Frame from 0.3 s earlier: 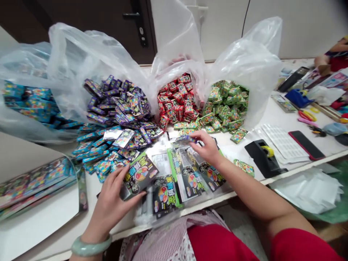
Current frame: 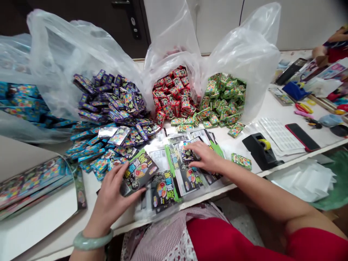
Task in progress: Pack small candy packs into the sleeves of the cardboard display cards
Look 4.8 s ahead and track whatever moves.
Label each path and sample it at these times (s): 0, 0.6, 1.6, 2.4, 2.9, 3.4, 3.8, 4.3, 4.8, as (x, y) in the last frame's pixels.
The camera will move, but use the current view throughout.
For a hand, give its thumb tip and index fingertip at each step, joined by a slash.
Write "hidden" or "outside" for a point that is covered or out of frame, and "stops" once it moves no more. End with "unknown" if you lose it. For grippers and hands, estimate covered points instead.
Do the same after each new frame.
black and green display card: (139, 172) (155, 169) (131, 181) (118, 187) (109, 191) (126, 190) (132, 191) (132, 188) (148, 195)
purple candy pack: (188, 154) (176, 159) hidden (116, 195) stops
blue candy pack: hidden hidden hidden (122, 163) (155, 157) (160, 165) (152, 175) (147, 175) (142, 176)
left hand: (142, 185)/(130, 160) (154, 185)/(148, 159) (136, 200)/(119, 172) unknown
right hand: (188, 166)/(184, 149) (182, 170)/(167, 153) (154, 157)/(148, 147) (120, 162)/(126, 156) (161, 157)/(159, 151) (169, 178)/(159, 157) (163, 182)/(147, 168) (146, 190)/(142, 169) (158, 178)/(160, 159)

